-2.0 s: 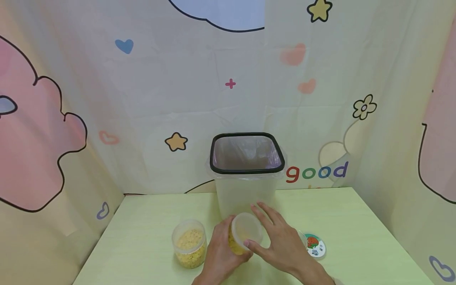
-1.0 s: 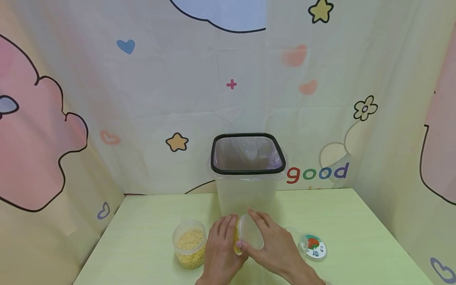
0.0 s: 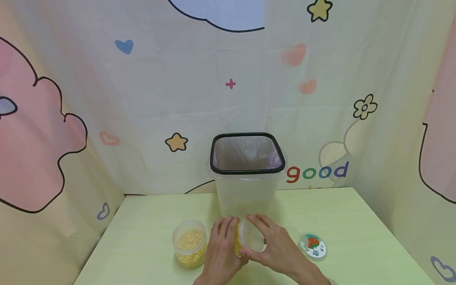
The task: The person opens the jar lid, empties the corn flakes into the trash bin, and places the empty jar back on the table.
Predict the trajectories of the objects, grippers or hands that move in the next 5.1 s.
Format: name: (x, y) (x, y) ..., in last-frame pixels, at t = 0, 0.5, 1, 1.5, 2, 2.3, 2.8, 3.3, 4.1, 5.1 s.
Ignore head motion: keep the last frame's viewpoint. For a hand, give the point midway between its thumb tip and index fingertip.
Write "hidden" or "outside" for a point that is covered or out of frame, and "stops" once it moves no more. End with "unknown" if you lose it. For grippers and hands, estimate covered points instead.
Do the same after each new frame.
right hand: (243, 228) (243, 236) (241, 237) (244, 219) (243, 222) (243, 224) (243, 233) (243, 239) (246, 218) (242, 233)

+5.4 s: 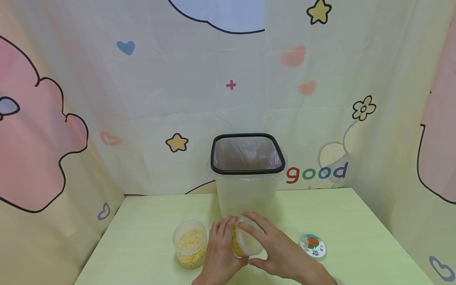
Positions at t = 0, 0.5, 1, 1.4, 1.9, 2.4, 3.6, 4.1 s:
right hand: (243, 236) (243, 219) (241, 224) (241, 234) (237, 232) (243, 218) (238, 227) (242, 220)

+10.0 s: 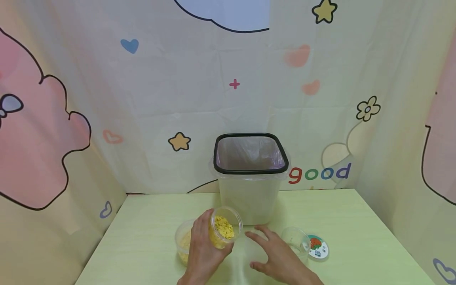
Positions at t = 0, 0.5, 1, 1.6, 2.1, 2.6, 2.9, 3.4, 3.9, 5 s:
small clear plastic corn flake jar: (224, 229) (224, 228) (224, 228) (223, 228) (220, 224) (218, 218) (217, 213) (217, 205) (217, 188) (218, 159)
round translucent plastic lid: (259, 249) (258, 257) (259, 259) stops
right hand: (247, 242) (247, 251) (248, 254) (246, 255) (244, 244) (246, 233) (250, 223) (257, 204) (261, 191) (273, 150)

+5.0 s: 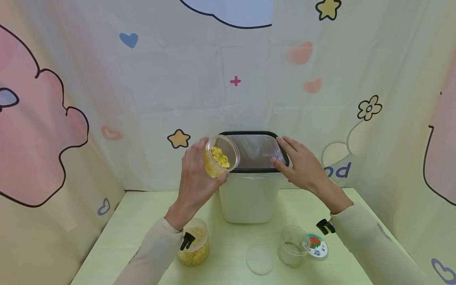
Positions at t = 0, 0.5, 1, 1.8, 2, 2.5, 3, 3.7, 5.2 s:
small clear plastic corn flake jar: (219, 158) (220, 149) (219, 144) (224, 134) (224, 134) (226, 134) (228, 135) stops
left hand: (220, 155) (221, 147) (221, 141) (226, 133) (227, 132) (229, 132) (232, 134) (231, 135) (234, 137)

